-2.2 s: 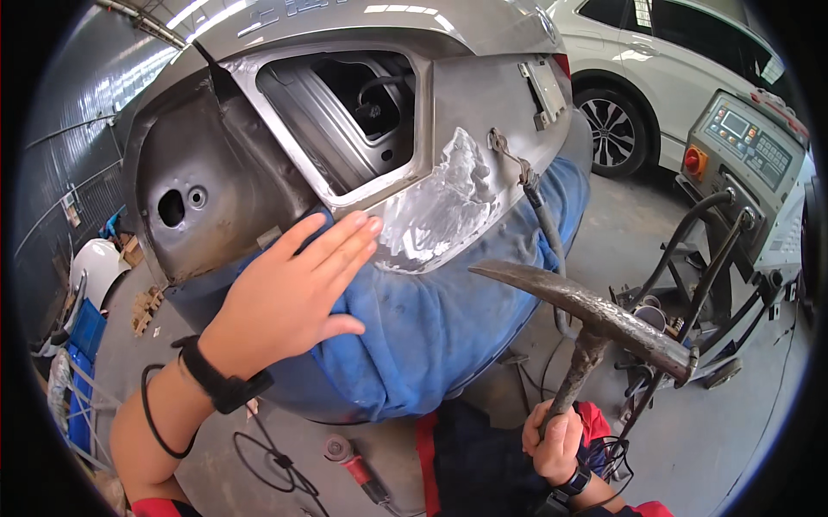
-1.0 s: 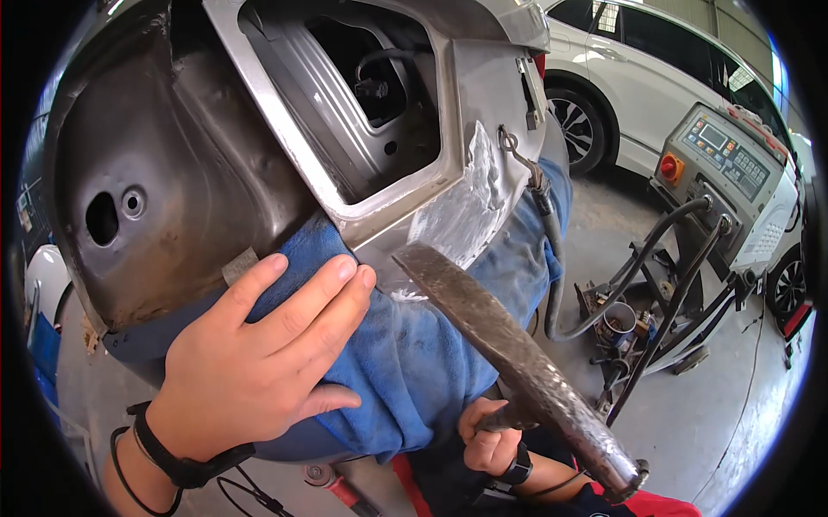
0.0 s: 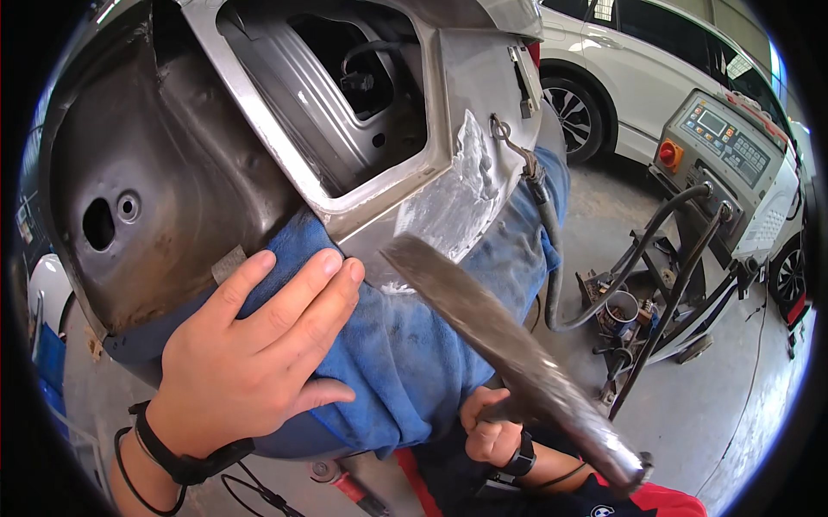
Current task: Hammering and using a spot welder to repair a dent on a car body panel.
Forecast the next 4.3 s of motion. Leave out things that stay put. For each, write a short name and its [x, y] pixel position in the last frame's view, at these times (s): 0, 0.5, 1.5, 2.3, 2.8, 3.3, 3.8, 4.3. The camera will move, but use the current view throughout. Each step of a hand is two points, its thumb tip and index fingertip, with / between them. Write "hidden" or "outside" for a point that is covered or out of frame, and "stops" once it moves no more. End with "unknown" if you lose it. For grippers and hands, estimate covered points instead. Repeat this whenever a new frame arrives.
steel chisel-tip body hammer: [528, 370] [518, 369] [525, 374] [547, 361] [534, 378] [486, 398] [487, 391] [476, 398]
right hand: [481, 420]/[475, 415] [476, 417]/[474, 414] [477, 417]/[478, 417] [497, 418]/[491, 410] [508, 420]/[496, 425] [447, 435]/[466, 411] [448, 432]/[460, 410] [444, 430]/[455, 412]

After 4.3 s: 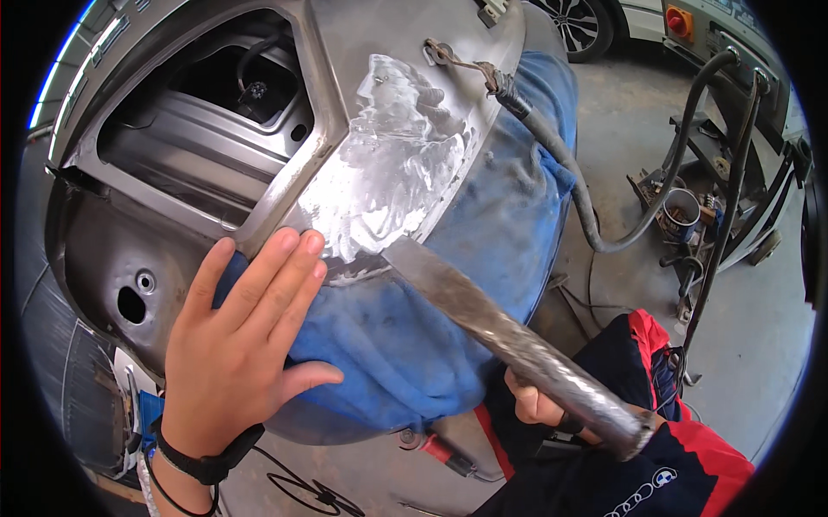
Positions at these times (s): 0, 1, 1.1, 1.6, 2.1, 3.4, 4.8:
steel chisel-tip body hammer: [524, 350] [520, 343] [524, 349] [527, 357] [572, 314] [573, 303] [547, 309]
left hand: [337, 378]/[302, 271] [371, 379]/[360, 293] [372, 380]/[365, 298] [371, 380]/[366, 304] [390, 371]/[395, 285] [413, 363]/[419, 248] [390, 388]/[366, 275]
right hand: [494, 389]/[503, 368] [492, 395]/[503, 368] [492, 393]/[504, 366] [494, 393]/[502, 373] [549, 372]/[536, 375] [555, 356]/[543, 352] [538, 349]/[528, 347]

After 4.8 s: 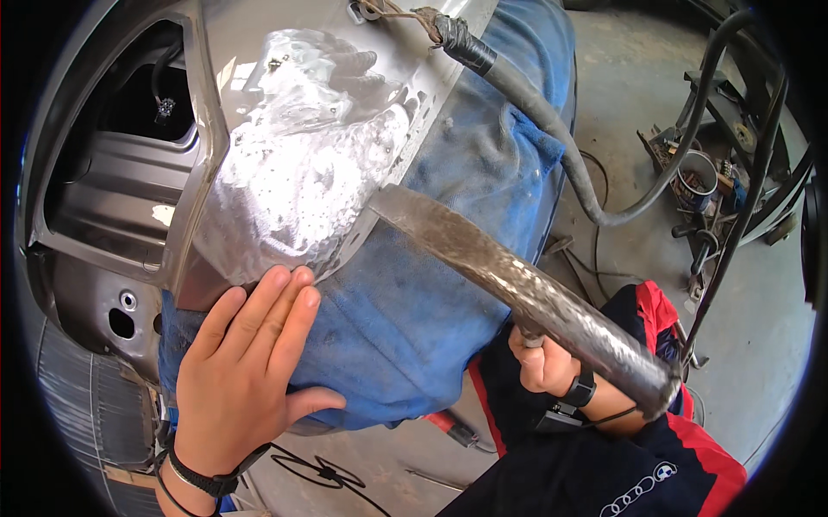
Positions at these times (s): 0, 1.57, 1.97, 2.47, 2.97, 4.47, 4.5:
steel chisel-tip body hammer: [536, 299] [502, 346] [506, 334] [516, 332] [560, 297] [514, 305] [524, 297]
left hand: [342, 400]/[300, 289] [322, 397]/[287, 307] [323, 395]/[288, 305] [326, 394]/[292, 306] [370, 385]/[340, 268] [352, 376]/[317, 267] [356, 369]/[322, 256]
right hand: [522, 347]/[513, 339] [482, 379]/[493, 356] [481, 380]/[489, 355] [497, 360]/[502, 344] [511, 381]/[515, 355] [482, 360]/[494, 336] [493, 356]/[501, 339]

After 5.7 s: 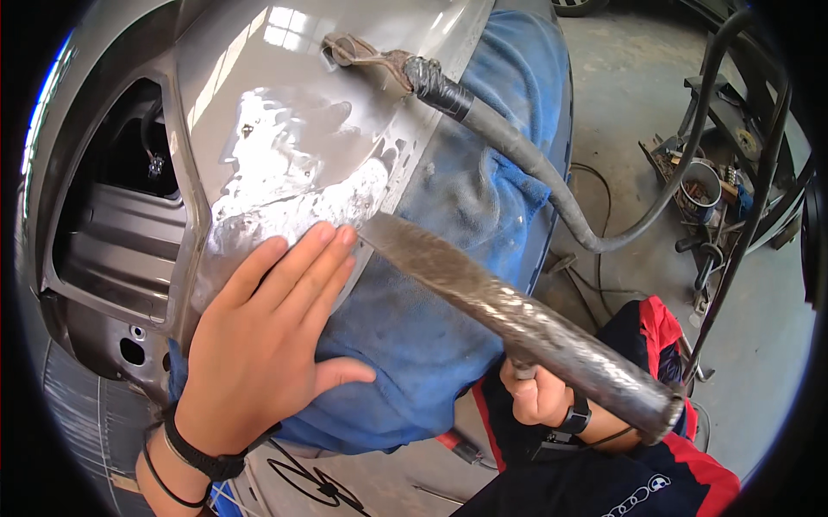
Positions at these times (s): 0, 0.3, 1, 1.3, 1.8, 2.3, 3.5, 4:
steel chisel-tip body hammer: [529, 328] [552, 321] [520, 339] [516, 333] [518, 341] [517, 337] [563, 319] [532, 324]
left hand: [371, 377]/[336, 264] [384, 363]/[350, 246] [346, 404]/[303, 301] [353, 397]/[313, 292] [358, 393]/[318, 286] [353, 391]/[317, 287] [378, 372]/[344, 254] [361, 372]/[326, 255]
right hand: [488, 396]/[504, 369] [531, 379]/[519, 382] [476, 401]/[496, 366] [474, 391]/[496, 365] [489, 382]/[500, 363] [483, 391]/[494, 363] [525, 381]/[520, 381] [522, 374]/[509, 359]

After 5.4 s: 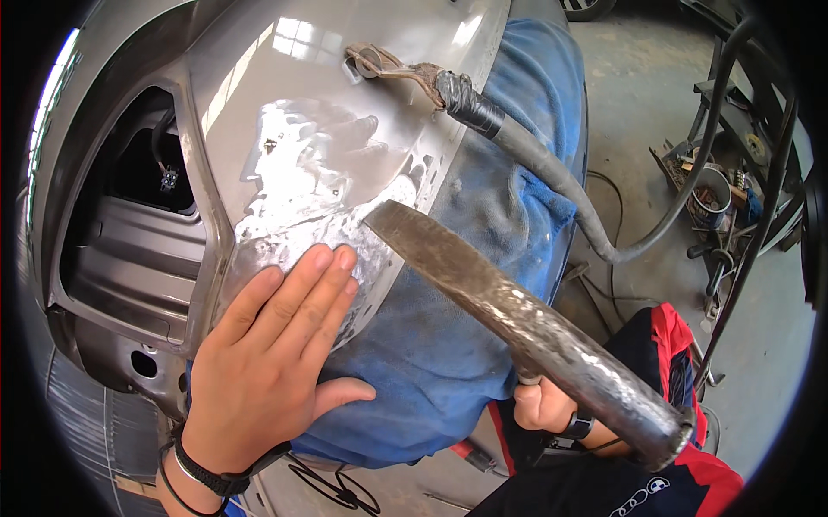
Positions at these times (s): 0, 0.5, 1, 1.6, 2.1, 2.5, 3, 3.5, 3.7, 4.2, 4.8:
steel chisel-tip body hammer: [538, 333] [548, 337] [553, 332] [546, 335] [561, 338] [551, 340] [597, 289] [587, 328] [577, 335] [563, 332] [535, 352]
right hand: [483, 407]/[518, 373] [493, 392]/[521, 373] [496, 387]/[522, 369] [506, 385]/[526, 365] [502, 391]/[524, 365] [508, 389]/[522, 362] [547, 381]/[541, 373] [576, 386]/[561, 392] [531, 406]/[550, 370] [554, 391]/[538, 395] [505, 398]/[522, 372]

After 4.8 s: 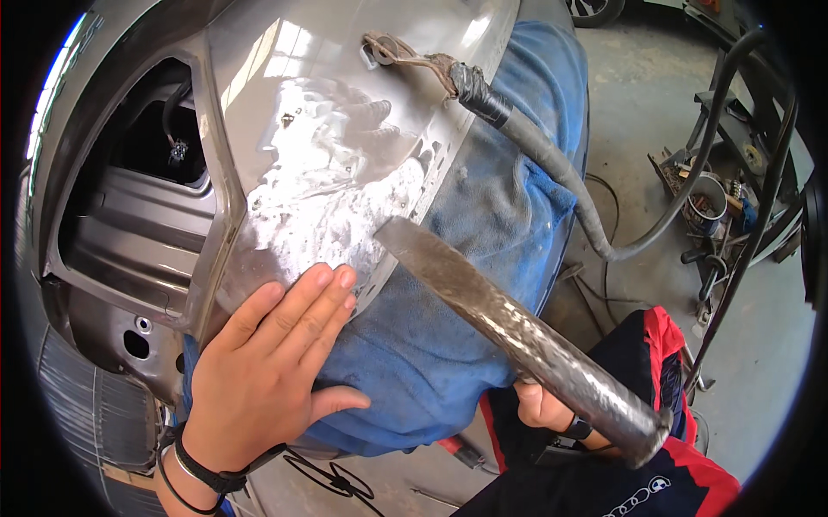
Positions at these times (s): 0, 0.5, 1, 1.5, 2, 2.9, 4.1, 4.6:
steel chisel-tip body hammer: [530, 343] [538, 342] [539, 343] [556, 330] [522, 359] [488, 386] [550, 317] [551, 313]
right hand: [499, 388]/[517, 363] [512, 381]/[523, 358] [510, 383]/[525, 365] [513, 394]/[523, 372] [500, 390]/[513, 368] [501, 395]/[514, 373] [534, 369]/[520, 362] [516, 397]/[523, 373]

